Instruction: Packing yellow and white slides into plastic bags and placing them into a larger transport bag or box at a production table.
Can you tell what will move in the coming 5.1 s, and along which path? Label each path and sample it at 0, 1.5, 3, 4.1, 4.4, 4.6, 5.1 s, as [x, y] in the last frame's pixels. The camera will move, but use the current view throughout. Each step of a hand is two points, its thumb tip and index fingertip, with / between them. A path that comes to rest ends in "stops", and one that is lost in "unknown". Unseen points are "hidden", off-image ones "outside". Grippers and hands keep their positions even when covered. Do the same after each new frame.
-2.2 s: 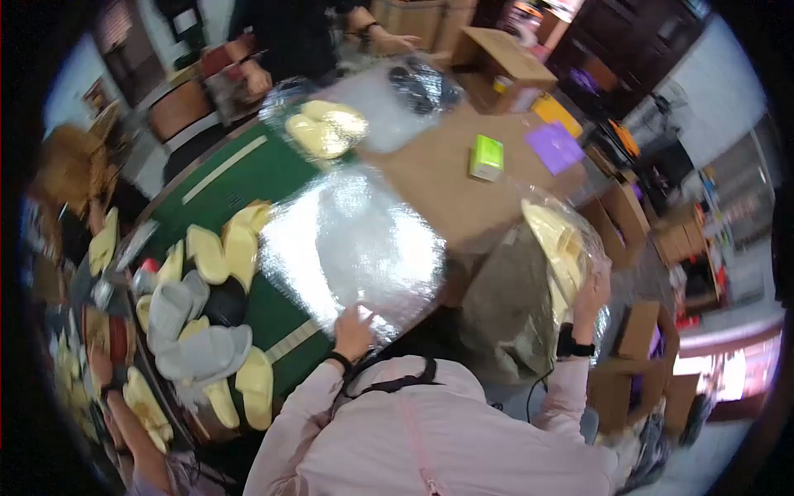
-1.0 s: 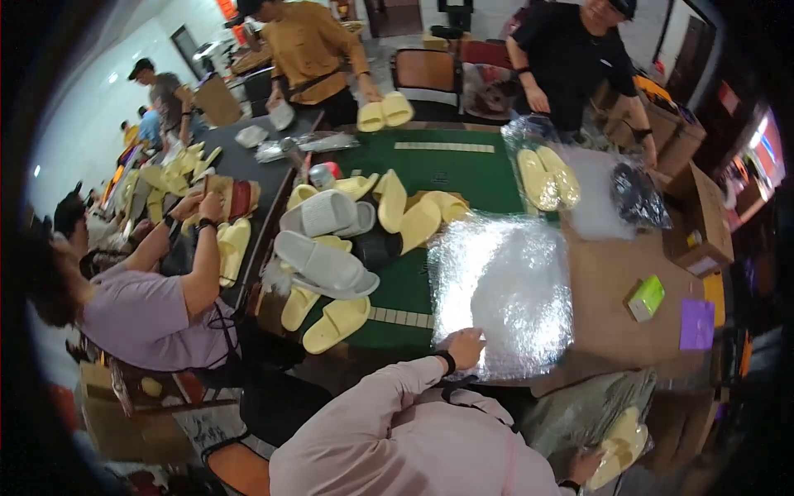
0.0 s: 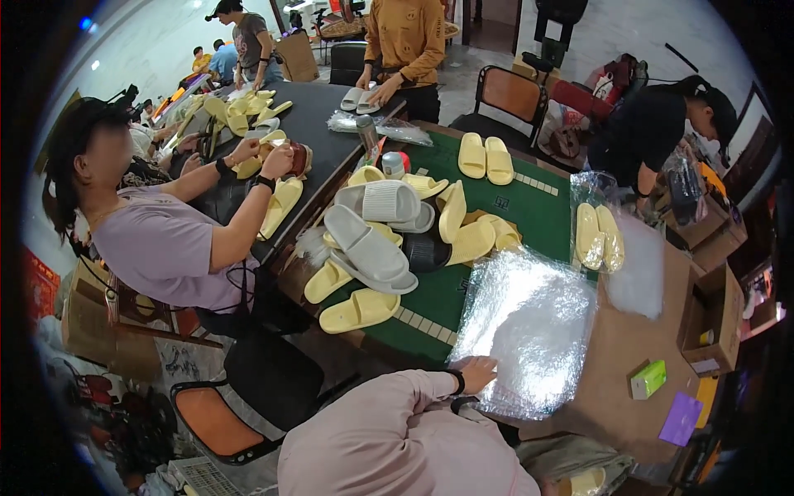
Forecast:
bagged pair of yellow slides: [586, 482] outside [541, 479] hidden hidden hidden hidden
left hand: [484, 382]/[494, 373] [499, 460]/[530, 470] [538, 450]/[538, 456] [512, 373]/[521, 352] [493, 380]/[501, 358] [488, 384]/[499, 362] [484, 380]/[491, 362]
right hand: [566, 455]/[567, 448] [540, 460]/[530, 451] [535, 473]/[555, 478] [614, 418]/[619, 412] [549, 382]/[555, 371] [532, 376]/[539, 362] [491, 381]/[497, 359]

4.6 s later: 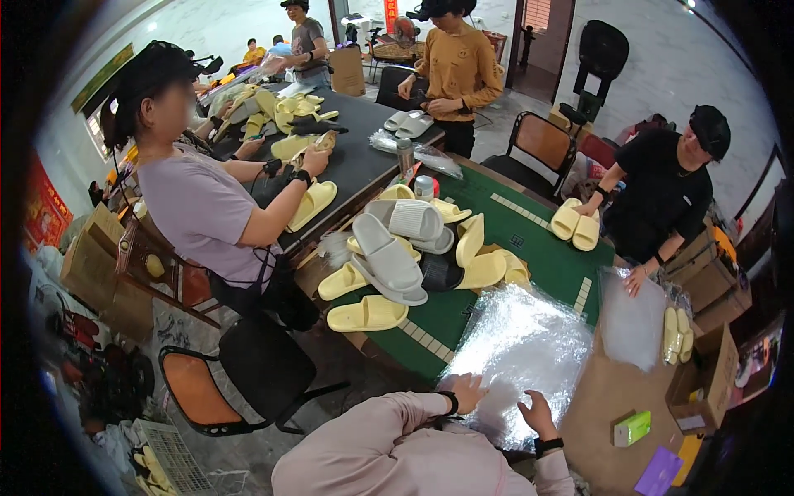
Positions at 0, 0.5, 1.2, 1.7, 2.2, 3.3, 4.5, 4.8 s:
white slide: [387, 254] [387, 254] [386, 252] [411, 277] [461, 302] [480, 370] [493, 366] [499, 366]
white slide: [406, 219] [406, 219] [406, 219] [409, 224] [424, 275] [518, 380] [545, 383] [539, 379]
left hand: [475, 407]/[488, 388] [471, 403]/[480, 387] [420, 283]/[406, 260] [426, 267]/[415, 269] [478, 295]/[475, 282] [465, 362]/[456, 343] [474, 373]/[467, 367] [483, 380]/[474, 380]
right hand: [519, 405]/[527, 393] [478, 406]/[487, 386] [478, 410]/[486, 388] [474, 411]/[485, 388] [474, 410]/[485, 387] [481, 403]/[483, 391] [544, 398]/[551, 389] [539, 395]/[548, 386]

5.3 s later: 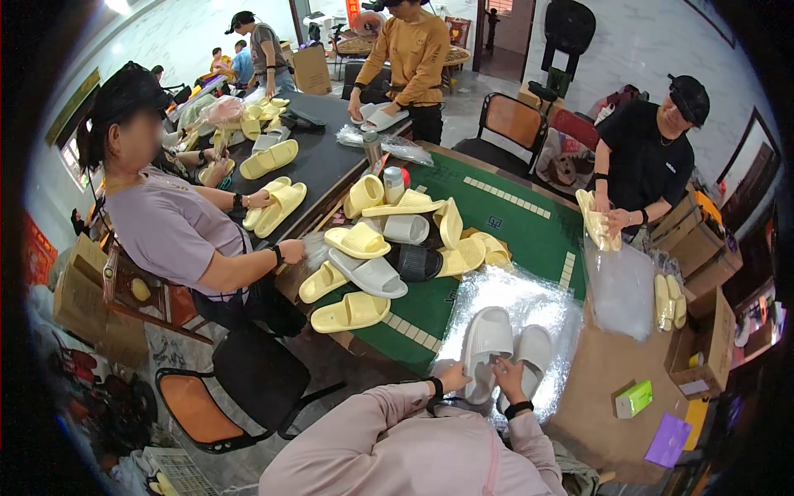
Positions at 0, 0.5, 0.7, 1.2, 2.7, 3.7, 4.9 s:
white slide: [485, 352] [510, 356] [502, 378] [488, 386] [501, 399] [499, 404] [505, 345]
white slide: [528, 365] [539, 341] [527, 346] [520, 365] [507, 366] [530, 392] [546, 359]
clear plastic bag: [509, 337] [509, 337] [513, 338] hidden [523, 332] [519, 340] [526, 348]
left hand: [471, 379]/[463, 372] [473, 402]/[486, 384] [472, 401]/[483, 383] unknown
right hand: [495, 368]/[500, 363] [530, 360]/[528, 354] [520, 384]/[518, 376] [505, 391]/[505, 375] [518, 399]/[508, 392] [519, 400]/[515, 389] [511, 367]/[519, 362]

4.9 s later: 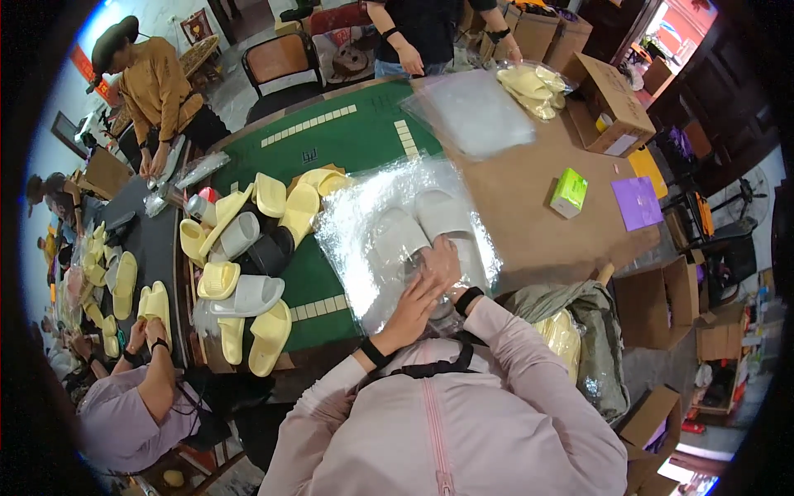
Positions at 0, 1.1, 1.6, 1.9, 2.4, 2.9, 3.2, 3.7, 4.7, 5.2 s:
white slide: [402, 252] [424, 256] [596, 280] [665, 339] [595, 403] [594, 381] stops
white slide: [449, 232] [465, 257] [595, 260] [665, 343] [551, 364] [564, 369] hidden hidden hidden hidden
clear plastic bag: [409, 248] [427, 261] [620, 280] [672, 346] [558, 386] [560, 386] [554, 386] hidden hidden hidden
left hand: [434, 302]/[445, 284] [427, 279]/[424, 259] [409, 313]/[414, 294] [493, 361]/[524, 334] [493, 364]/[496, 368] [497, 346]/[504, 348] [497, 346]/[508, 344] [519, 347]/[534, 339] [324, 291]/[311, 280] [250, 291]/[232, 286]
right hand: [424, 265]/[428, 255] [469, 279]/[470, 278] [621, 314]/[622, 308] [646, 379]/[655, 369] [559, 422]/[557, 424] [575, 389]/[581, 381] [588, 335]/[598, 336] [603, 291]/[606, 297] [412, 314]/[401, 297] [417, 320]/[403, 304]

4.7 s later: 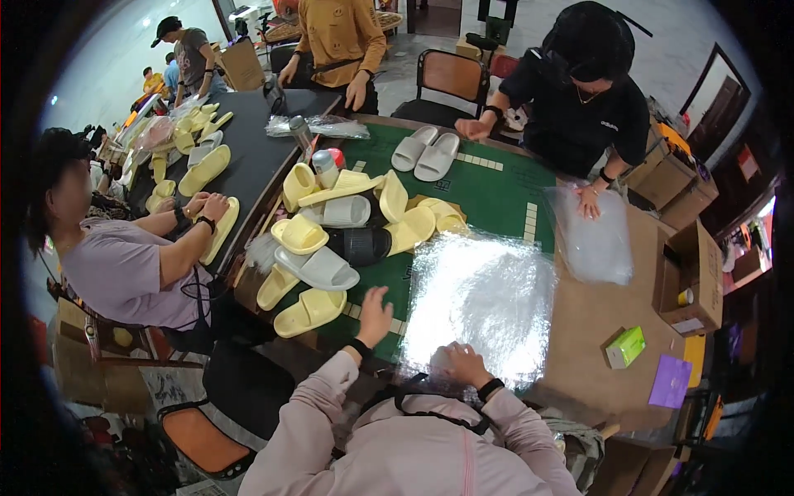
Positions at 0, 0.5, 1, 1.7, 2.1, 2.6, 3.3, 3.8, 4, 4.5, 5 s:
yellow slide: [299, 234] [299, 234] [298, 237] [300, 237] [287, 230] [280, 222] [333, 249] stops
yellow slide: hidden hidden hidden hidden [206, 215] [206, 215] [285, 167] [486, 278] [460, 308] [457, 307] [467, 320]
yellow slide: hidden hidden hidden hidden [224, 223] [224, 223] [319, 235] [540, 324] [512, 333] [512, 333] [501, 349]
left hand: [389, 304]/[385, 289] [323, 259]/[310, 244] [327, 255]/[314, 242] [314, 250]/[310, 251] [286, 237]/[284, 232] [285, 229]/[284, 223] [302, 251]/[297, 244] [446, 316]/[451, 310] [429, 334]/[431, 331] [420, 339]/[422, 336] [419, 345]/[424, 338]
right hand: [446, 369]/[446, 349] [445, 375]/[442, 355] [446, 377]/[441, 357] [446, 379]/[446, 357] [442, 376]/[440, 353] [441, 375]/[440, 351] [437, 373]/[435, 350] [433, 372]/[432, 349] [432, 372]/[429, 353] [440, 366]/[442, 351] [483, 354]/[494, 322]

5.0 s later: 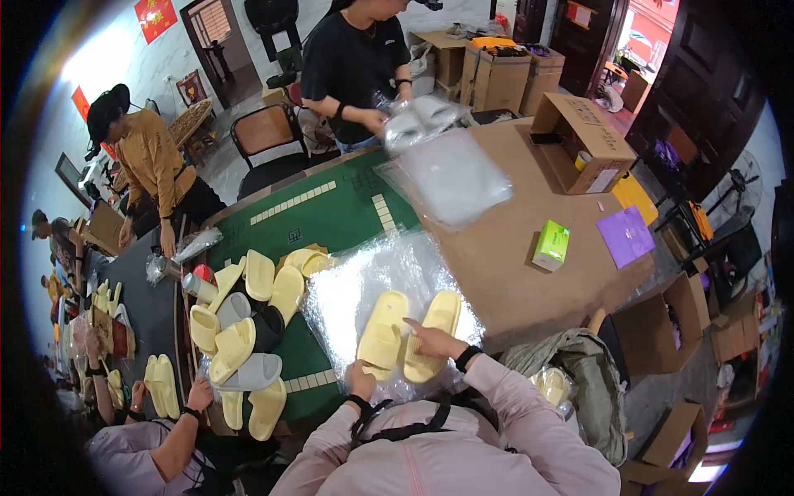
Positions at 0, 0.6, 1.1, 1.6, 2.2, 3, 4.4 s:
yellow slide: [383, 332] [397, 337] [426, 339] [445, 371] [443, 379] [442, 378] [436, 361]
yellow slide: [432, 335] [434, 339] [435, 296] [443, 326] [440, 339] [447, 339] [443, 316]
left hand: [368, 377]/[368, 367] [374, 383]/[373, 370] [397, 375]/[378, 354] [390, 369]/[389, 356] [393, 345]/[393, 335] [399, 366]/[389, 351] [406, 358]/[406, 353]
right hand: [420, 349]/[408, 317] [401, 359]/[406, 351] [444, 311]/[432, 308] [467, 335]/[450, 336] [453, 344]/[441, 349] [455, 345]/[444, 343] [450, 330]/[430, 331]

